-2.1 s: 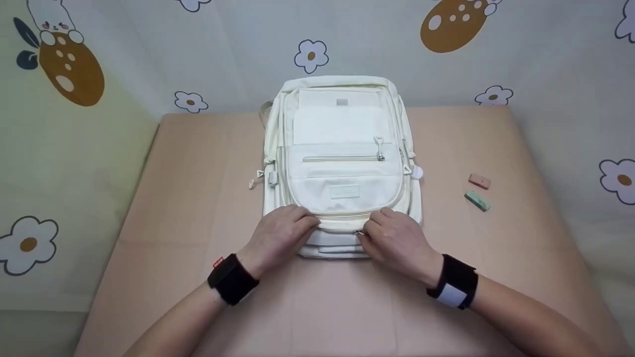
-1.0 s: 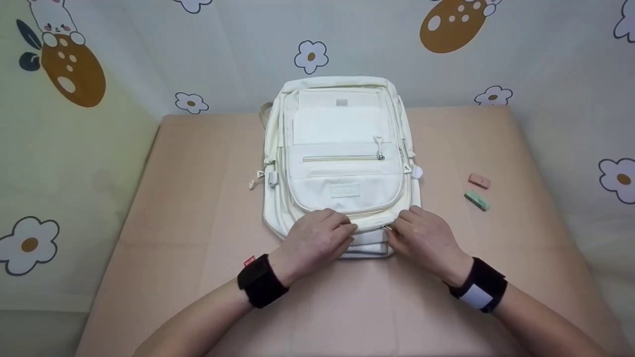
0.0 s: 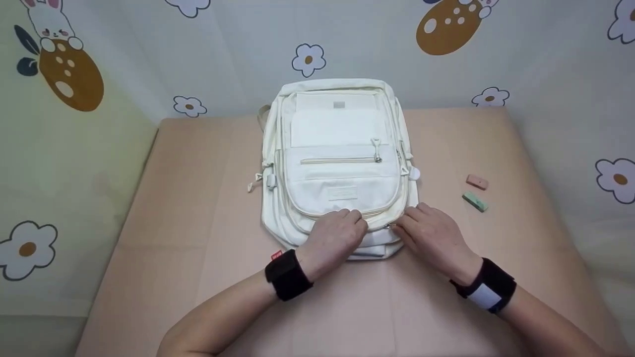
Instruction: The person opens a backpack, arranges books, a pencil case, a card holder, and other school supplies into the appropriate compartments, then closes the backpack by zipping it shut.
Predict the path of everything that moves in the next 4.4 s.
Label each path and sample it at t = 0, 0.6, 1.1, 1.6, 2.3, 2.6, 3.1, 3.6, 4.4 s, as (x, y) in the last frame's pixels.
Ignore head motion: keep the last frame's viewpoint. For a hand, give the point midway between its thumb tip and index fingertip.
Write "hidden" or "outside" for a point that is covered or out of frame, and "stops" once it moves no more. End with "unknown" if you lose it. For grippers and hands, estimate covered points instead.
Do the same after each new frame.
left hand: (352, 232) (352, 233) (384, 223) (388, 216) (386, 218) stops
right hand: (393, 229) (411, 209) (411, 209) (411, 209) (411, 175) (409, 172) (411, 177) (410, 173) (404, 142)

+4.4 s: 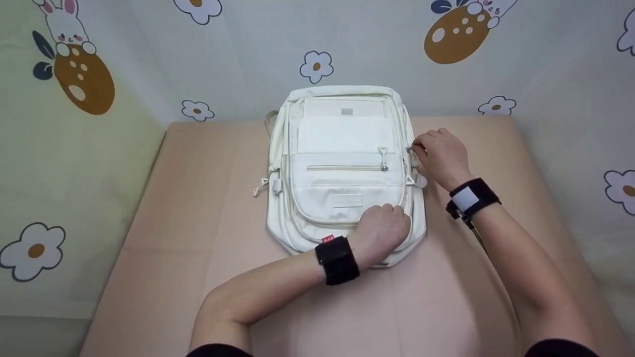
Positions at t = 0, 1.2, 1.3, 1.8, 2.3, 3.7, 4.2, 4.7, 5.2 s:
left hand: (390, 229) (389, 231) (390, 229) (382, 198) (375, 195) (375, 196) (356, 211) (346, 212) (346, 213)
right hand: (411, 150) (405, 168) (405, 168) (406, 168) (403, 164) (408, 189) (407, 188) (409, 190) (409, 210)

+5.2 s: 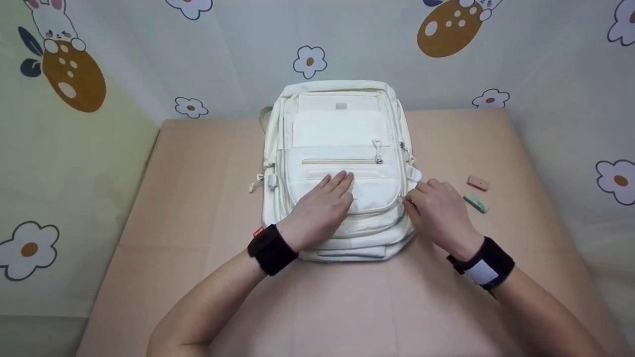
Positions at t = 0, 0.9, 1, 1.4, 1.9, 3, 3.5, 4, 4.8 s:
left hand: (341, 207) (324, 215) (319, 213) (318, 209) (319, 211) (303, 213) (306, 213) (306, 213) (292, 206)
right hand: (404, 203) (402, 203) (403, 203) (402, 206) (388, 224) (391, 219) (379, 225) (357, 228) (360, 228)

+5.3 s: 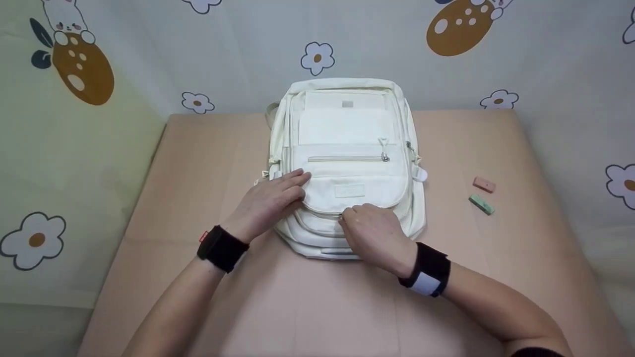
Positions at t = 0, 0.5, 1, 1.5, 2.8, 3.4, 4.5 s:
left hand: (298, 203) (299, 203) (296, 205) (299, 213) (288, 202) (289, 205) (282, 181)
right hand: (342, 227) (320, 224) (358, 213) (361, 215) (362, 215) (331, 214) (324, 210)

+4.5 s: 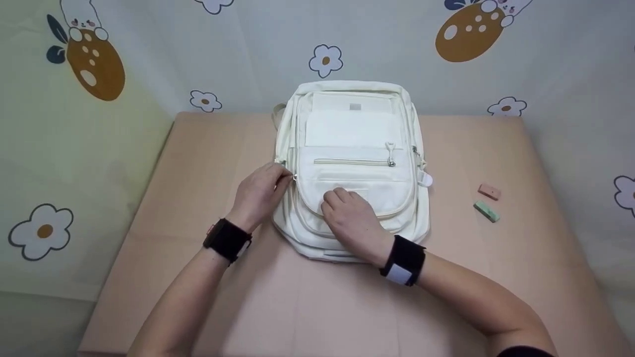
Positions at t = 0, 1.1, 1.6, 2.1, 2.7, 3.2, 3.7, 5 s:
left hand: (287, 181) (287, 180) (287, 176) (288, 156) (289, 158) (295, 167) (296, 167) (308, 140)
right hand: (328, 212) (304, 203) (306, 201) (307, 203) (326, 209) (385, 214) (398, 193) (424, 147)

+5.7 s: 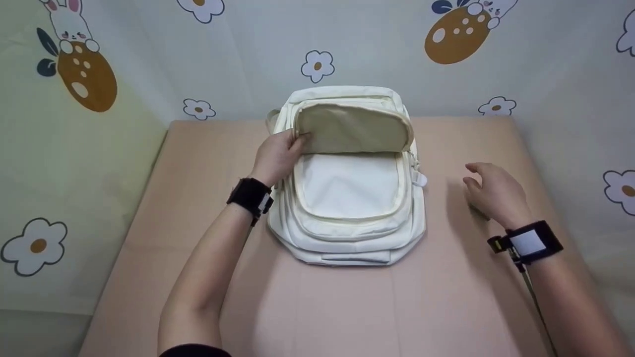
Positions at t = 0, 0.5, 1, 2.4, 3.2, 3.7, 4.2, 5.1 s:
green eraser: hidden (479, 206) (473, 196) (330, 163) stops
right hand: (461, 177) (473, 208) (468, 199) (329, 168) (356, 176) (457, 165) (476, 186) (475, 190)

